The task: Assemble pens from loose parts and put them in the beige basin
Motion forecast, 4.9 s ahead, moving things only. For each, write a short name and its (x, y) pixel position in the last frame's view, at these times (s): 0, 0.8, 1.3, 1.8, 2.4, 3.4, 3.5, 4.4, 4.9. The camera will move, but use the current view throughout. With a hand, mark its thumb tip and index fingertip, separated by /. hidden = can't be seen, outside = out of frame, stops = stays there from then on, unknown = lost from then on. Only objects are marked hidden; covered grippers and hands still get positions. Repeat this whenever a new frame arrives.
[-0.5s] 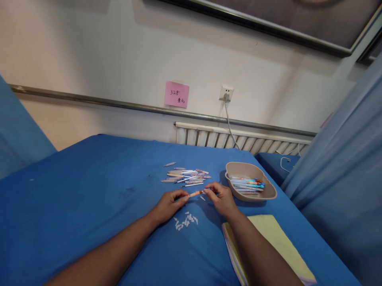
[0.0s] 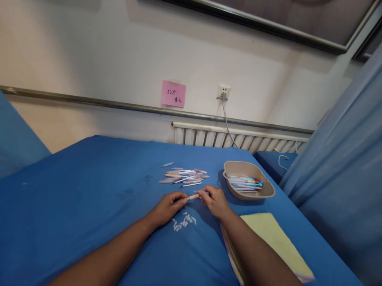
orange pen: (194, 196) (194, 190) (195, 191) (195, 190) (196, 184) (249, 165) (248, 167) (245, 171) hidden
left hand: (188, 200)/(189, 203) (188, 197)/(188, 200) (189, 197)/(189, 201) (192, 196)/(192, 199) (197, 190)/(195, 191) (244, 167)/(241, 168) (242, 168)/(240, 169) (241, 172)/(239, 168) (215, 168)/(215, 168)
right hand: (200, 191)/(200, 196) (208, 184)/(203, 182) (204, 185)/(204, 188) (195, 193)/(198, 184) (190, 207)/(192, 192) (198, 190)/(195, 188) (198, 191)/(193, 187) (196, 193)/(190, 185) (204, 184)/(200, 185)

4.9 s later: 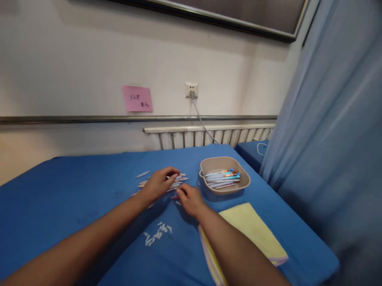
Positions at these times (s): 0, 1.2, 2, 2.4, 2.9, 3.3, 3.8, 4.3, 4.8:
translucent pale pink pen grip: hidden (136, 220) (141, 216) (138, 219) (139, 220) (139, 218) (135, 210) stops
white pen refill: hidden (154, 201) (154, 201) (154, 201) (154, 201) (154, 202) (153, 203) (149, 200) (145, 204)
left hand: (182, 175)/(184, 174) (121, 219)/(128, 216) (141, 218)/(140, 218) (137, 218)/(138, 220) (138, 220)/(139, 220) (138, 218)/(138, 219) (135, 213)/(137, 211) stops
right hand: (173, 194)/(170, 196) (178, 213)/(180, 209) (170, 201)/(170, 198) (171, 200)/(170, 197) (171, 200)/(170, 198) (173, 202)/(171, 202) (171, 204)/(169, 205) (167, 203)/(165, 203) (166, 203)/(164, 204)

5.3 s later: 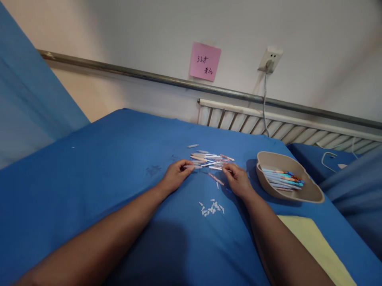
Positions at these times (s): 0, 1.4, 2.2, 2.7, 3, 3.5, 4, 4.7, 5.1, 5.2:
translucent pale pink pen grip: (195, 167) (203, 186) (201, 178) (194, 167) (197, 168) (197, 167) (197, 165) (193, 162) (191, 166) (191, 167)
white pen refill: (215, 168) (210, 184) (211, 174) (203, 162) (205, 163) (206, 162) (207, 161) hidden hidden hidden
left hand: (195, 168)/(194, 167) (207, 188)/(206, 191) (204, 180)/(204, 180) (198, 167)/(195, 168) (199, 169)/(196, 169) (200, 170)/(197, 170) (199, 168)/(196, 168) (192, 164)/(189, 164) (196, 168)/(195, 165) (197, 169)/(196, 167)
right hand: (225, 170)/(222, 172) (212, 176)/(208, 174) (216, 171)/(217, 175) (225, 166)/(225, 170) (226, 167)/(222, 166) (225, 169)/(224, 167) (224, 174)/(220, 172) (223, 173)/(219, 173) (215, 177)/(212, 176) (214, 178)/(211, 177)

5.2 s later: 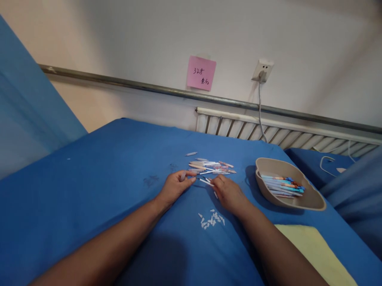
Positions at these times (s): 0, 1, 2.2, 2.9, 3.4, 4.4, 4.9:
translucent pale pink pen grip: (190, 176) (190, 179) (191, 176) (193, 179) (193, 179) (193, 183) (199, 194)
white pen refill: hidden (202, 185) (209, 180) (209, 180) (210, 181) (206, 183) (205, 192)
left hand: (196, 179)/(195, 177) (198, 180)/(196, 180) (192, 176)/(195, 181) (192, 178)/(194, 184) (192, 179)/(193, 184) (197, 184)/(198, 187) (205, 196)/(205, 197)
right hand: (214, 187)/(211, 186) (209, 191)/(208, 192) (217, 184)/(214, 186) (217, 184)/(215, 185) (218, 184)/(214, 185) (217, 184)/(214, 185) (208, 189)/(204, 180)

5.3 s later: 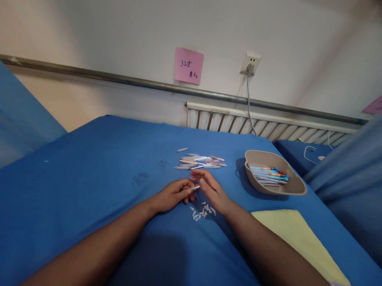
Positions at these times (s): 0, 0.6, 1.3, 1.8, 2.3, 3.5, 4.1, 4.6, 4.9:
translucent pale pink pen grip: (192, 189) (188, 173) (181, 177) (187, 172) (189, 178) (190, 183) (191, 188) (190, 184) (189, 184)
white pen refill: (197, 187) (192, 166) (186, 163) (192, 167) (198, 176) (197, 183) hidden hidden hidden
pink patterned pen barrel: hidden (206, 182) (205, 181) (205, 181) (214, 172) (202, 184) stops
left hand: (196, 190)/(196, 195) (189, 175)/(191, 177) (185, 172)/(189, 174) (187, 177)/(188, 175) (191, 181)/(192, 179) (192, 185)/(193, 185) (193, 189)/(194, 189) (191, 182)/(190, 185) (191, 181)/(190, 184)
right hand: (201, 181)/(194, 173) (224, 167)/(225, 166) (210, 187)/(209, 184) (212, 181)/(209, 181) (223, 171)/(220, 173) (209, 183)/(206, 183) (204, 190)/(204, 190) (206, 187)/(206, 190) (206, 187)/(206, 190)

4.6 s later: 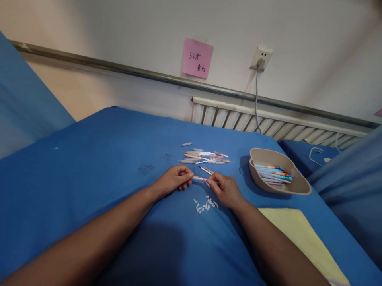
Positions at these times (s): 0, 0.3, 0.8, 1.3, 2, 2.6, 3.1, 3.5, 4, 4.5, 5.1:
translucent pale pink pen grip: (193, 177) (193, 177) (189, 176) (194, 175) (198, 176) (230, 161) hidden hidden hidden hidden hidden
pink patterned pen barrel: (204, 180) (204, 179) (203, 178) (205, 178) (211, 177) (241, 165) hidden hidden hidden hidden hidden
translucent grey pen grip: hidden hidden hidden hidden (186, 160) (186, 160) (186, 160) (186, 160) (186, 160) (187, 165) (185, 167)
left hand: (195, 175)/(193, 178) (195, 174)/(194, 176) (197, 181)/(196, 174) (195, 173)/(195, 176) (195, 177)/(194, 172) (196, 176)/(197, 173) (193, 172)/(193, 169) (184, 165)/(183, 162) (177, 161)/(179, 156) (183, 167)/(185, 163) (181, 170)/(184, 162)
right hand: (209, 181)/(209, 184) (209, 180)/(209, 183) (209, 180)/(208, 183) (209, 180)/(209, 182) (208, 180)/(207, 174) (242, 168)/(238, 166) unknown

